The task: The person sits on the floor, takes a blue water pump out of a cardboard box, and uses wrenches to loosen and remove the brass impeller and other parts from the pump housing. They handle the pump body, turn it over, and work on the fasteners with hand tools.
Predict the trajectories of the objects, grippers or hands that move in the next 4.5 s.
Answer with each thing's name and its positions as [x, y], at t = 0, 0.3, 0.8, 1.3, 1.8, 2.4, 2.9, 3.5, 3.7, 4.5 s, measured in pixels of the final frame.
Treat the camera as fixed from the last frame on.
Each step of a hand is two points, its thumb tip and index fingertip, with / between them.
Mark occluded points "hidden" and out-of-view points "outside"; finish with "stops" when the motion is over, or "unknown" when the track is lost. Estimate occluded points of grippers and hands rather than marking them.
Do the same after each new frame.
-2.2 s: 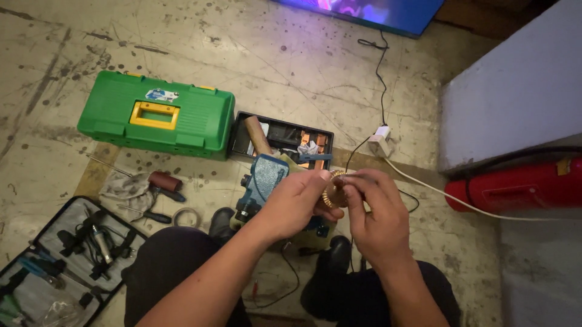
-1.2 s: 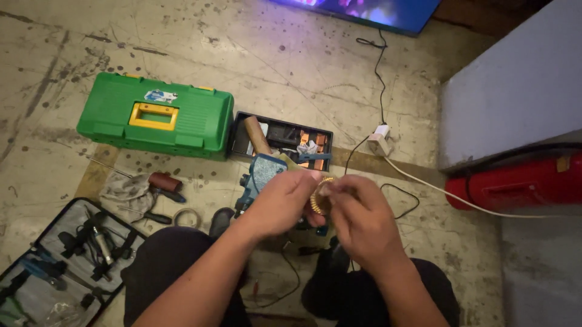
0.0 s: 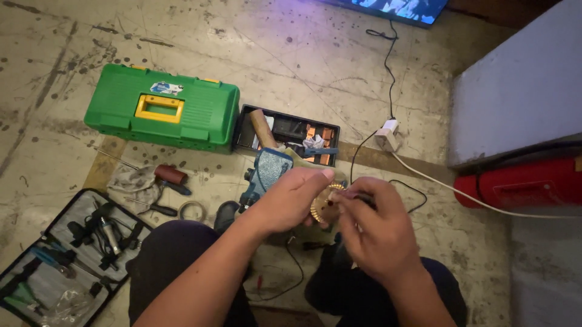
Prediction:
brass impeller: [327, 204] [327, 202] [290, 149] [292, 156] [319, 184] [323, 186] [357, 170] [356, 171] stops
small piece of brown sandpaper: [350, 195] [351, 191] [395, 167] [366, 212] hidden hidden [342, 211] stops
left hand: [328, 175]/[331, 205] [325, 173]/[328, 203] [293, 146]/[299, 144] [296, 166]/[301, 153] [321, 201]/[334, 161] [326, 205]/[339, 155] [298, 177]/[302, 166] [318, 191]/[319, 192] [318, 185]/[315, 184] [307, 190]/[309, 186]
right hand: [344, 214]/[336, 197] [355, 204]/[348, 192] [399, 169]/[398, 161] [364, 210]/[370, 216] [358, 175]/[354, 167] [330, 194]/[328, 175] [361, 176]/[363, 167] stops

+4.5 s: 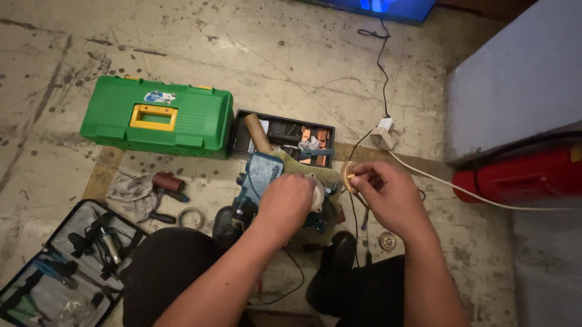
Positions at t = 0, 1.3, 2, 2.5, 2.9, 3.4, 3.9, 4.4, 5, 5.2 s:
brass impeller: [348, 177] [347, 180] [348, 182] [346, 183] [323, 193] [307, 195] stops
left hand: [304, 195]/[305, 191] [308, 188]/[310, 190] [310, 191]/[311, 186] [307, 193]/[306, 190] [277, 171]/[274, 169] [284, 185]/[291, 173] [295, 198]/[301, 181] [294, 192]/[304, 179] [294, 192]/[312, 177] [292, 189]/[307, 179]
right hand: [355, 183]/[356, 175] [353, 186]/[354, 178] [353, 188]/[354, 180] [351, 189]/[353, 182] [326, 198]/[327, 189] [312, 200]/[315, 192] [315, 207]/[313, 192] [312, 205]/[311, 193] [315, 201]/[314, 187] [314, 200]/[311, 188]

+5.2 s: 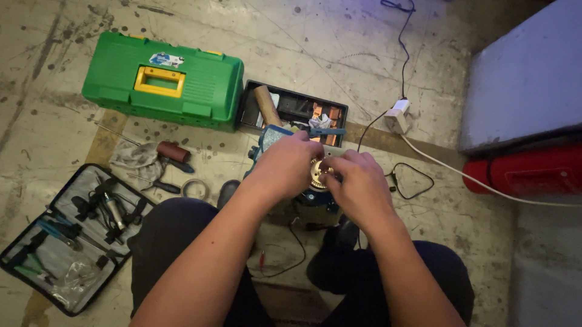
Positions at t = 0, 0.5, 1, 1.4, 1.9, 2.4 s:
left hand: [303, 168]/[320, 158] [308, 172]/[319, 156] [310, 176]/[316, 153] [311, 175]/[317, 160] [314, 173]/[320, 157] [303, 165]/[297, 137]
right hand: [326, 180]/[324, 168] [324, 181]/[323, 169] [333, 175]/[337, 164] [333, 174]/[339, 163] [327, 183]/[324, 172] [322, 183]/[322, 175]

